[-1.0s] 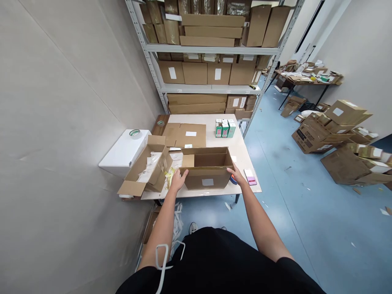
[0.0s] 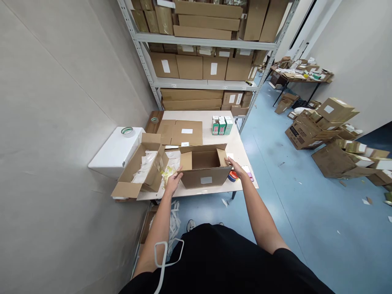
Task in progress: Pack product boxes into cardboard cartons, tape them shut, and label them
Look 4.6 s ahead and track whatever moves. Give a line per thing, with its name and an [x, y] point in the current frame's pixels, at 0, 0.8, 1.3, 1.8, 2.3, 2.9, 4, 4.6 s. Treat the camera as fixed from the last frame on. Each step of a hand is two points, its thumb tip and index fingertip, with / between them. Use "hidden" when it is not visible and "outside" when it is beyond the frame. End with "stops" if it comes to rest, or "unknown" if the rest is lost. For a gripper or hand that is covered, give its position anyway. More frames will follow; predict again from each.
orange and blue tape dispenser: [233, 176] [233, 176] [233, 176] [233, 176] hidden hidden [239, 167] [270, 156]
right hand: [228, 159]/[223, 157] [221, 166]/[224, 158] [221, 165]/[229, 158] unknown

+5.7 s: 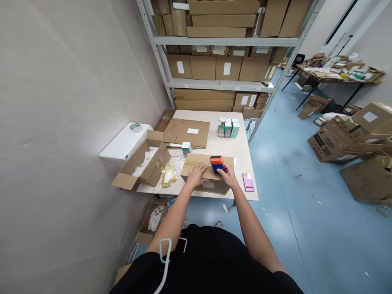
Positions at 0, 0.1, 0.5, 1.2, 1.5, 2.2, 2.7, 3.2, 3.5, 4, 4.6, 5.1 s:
orange and blue tape dispenser: [217, 164] [218, 162] [217, 165] [216, 166] [217, 166] [212, 161] [208, 159] [206, 162] [203, 162] [203, 163] [203, 163] [237, 166]
left hand: [207, 181]/[209, 166] [206, 182]/[209, 167] [203, 171]/[206, 161] [222, 158]/[227, 155] [222, 155]/[220, 151] [190, 148]/[190, 143] [183, 158]/[181, 155] [182, 159]/[179, 155] [182, 163]/[180, 159] [187, 165]/[184, 163] [189, 175]/[193, 157] [190, 174]/[193, 156]
right hand: [217, 169]/[217, 165] [217, 168]/[216, 163] [217, 173]/[216, 167] [217, 174]/[215, 168] [218, 174]/[216, 168] [213, 164]/[211, 158] [206, 159]/[206, 157] [199, 161]/[206, 161] [195, 162]/[203, 161] [194, 162]/[203, 161] [194, 162]/[203, 160] [230, 164]/[237, 163]

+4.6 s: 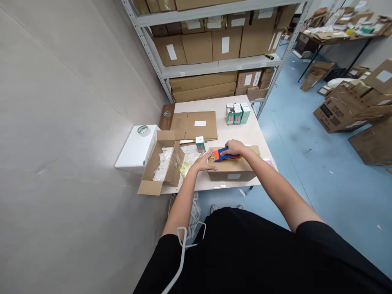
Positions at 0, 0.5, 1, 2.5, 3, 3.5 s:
orange and blue tape dispenser: [223, 154] [259, 152] [292, 156] [262, 170] [260, 173] [260, 173]
left hand: [216, 170]/[214, 151] [215, 168]/[213, 150] [215, 167]/[212, 149] [214, 167]/[211, 149] [218, 155]/[207, 145] [216, 155]/[211, 153]
right hand: [219, 155]/[226, 152] [258, 152]/[264, 149] [291, 155]/[298, 155] [264, 156]/[260, 155] [253, 155]/[253, 150] [255, 155]/[251, 151]

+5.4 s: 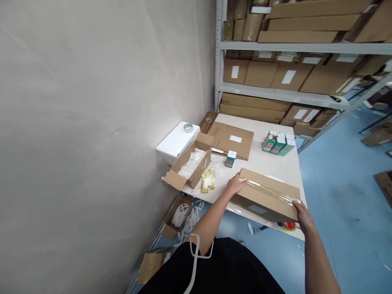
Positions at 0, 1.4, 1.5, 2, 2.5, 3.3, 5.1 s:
brown cardboard carton with white label: [267, 196] [251, 185] [251, 186] [257, 183] [256, 186] [254, 184] [258, 194]
left hand: [248, 181]/[240, 174] [230, 190]/[233, 180] [229, 190]/[232, 180] [237, 186]/[232, 170] [234, 176]/[235, 163] [235, 190]/[231, 169] [247, 213]/[244, 213]
right hand: [292, 201]/[289, 200] [265, 213]/[268, 206] [264, 214]/[268, 206] [272, 208]/[281, 199] [286, 204]/[296, 196] [264, 206]/[279, 192] [259, 180]/[257, 176]

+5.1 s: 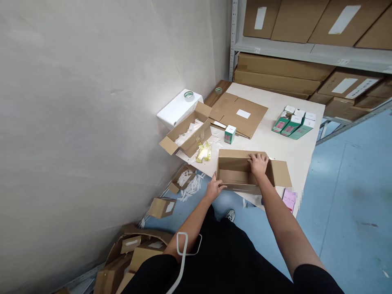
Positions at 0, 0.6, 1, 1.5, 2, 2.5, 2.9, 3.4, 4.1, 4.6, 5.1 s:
brown cardboard carton with white label: [244, 172] [225, 176] [196, 174] [192, 170] [193, 168] [194, 167] [191, 166] [216, 166] [252, 160] [250, 161] [248, 160]
crumpled piece of white packing material: hidden hidden hidden hidden hidden [185, 131] [205, 151] [223, 174] [248, 165] stops
left hand: [227, 187]/[224, 186] [209, 193]/[207, 192] [184, 195]/[183, 194] [183, 195]/[183, 193] [187, 191]/[187, 190] [187, 190]/[185, 188] [183, 186]/[182, 185] [200, 182]/[199, 181] [230, 165]/[231, 158] [223, 144]/[224, 138] [223, 130]/[223, 124]
right hand: [250, 159]/[250, 156] [230, 161]/[231, 157] [193, 147]/[194, 140] [184, 141]/[182, 141] [184, 148]/[184, 147] [177, 134]/[180, 137] [193, 154]/[192, 144] [226, 172]/[228, 161] [250, 164]/[252, 153] [230, 136]/[232, 132] unknown

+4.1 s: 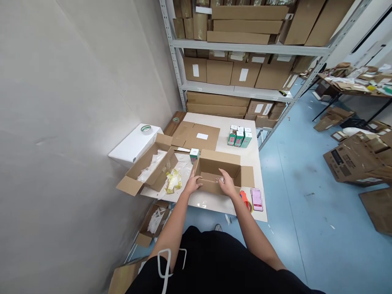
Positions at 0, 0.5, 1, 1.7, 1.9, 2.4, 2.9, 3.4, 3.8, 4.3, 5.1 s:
brown cardboard carton with white label: [219, 174] [218, 176] [216, 176] [216, 176] [216, 176] [216, 176] [219, 175] [220, 174] [211, 183] [177, 207] [170, 201]
green and white product box: [194, 155] [194, 155] [193, 155] [184, 151] [183, 144] [209, 155] [222, 179] [222, 179] [213, 189] [182, 214] [177, 202]
left hand: [203, 185]/[202, 178] [192, 168]/[192, 162] [189, 155]/[187, 149] [181, 150]/[180, 145] [174, 143]/[174, 137] [194, 150]/[196, 146] [207, 169]/[203, 162] [206, 189]/[204, 183] [200, 201]/[199, 201] [170, 235]/[169, 235] [163, 229]/[162, 230]
right hand: [219, 178]/[218, 169] [196, 159]/[197, 155] unknown

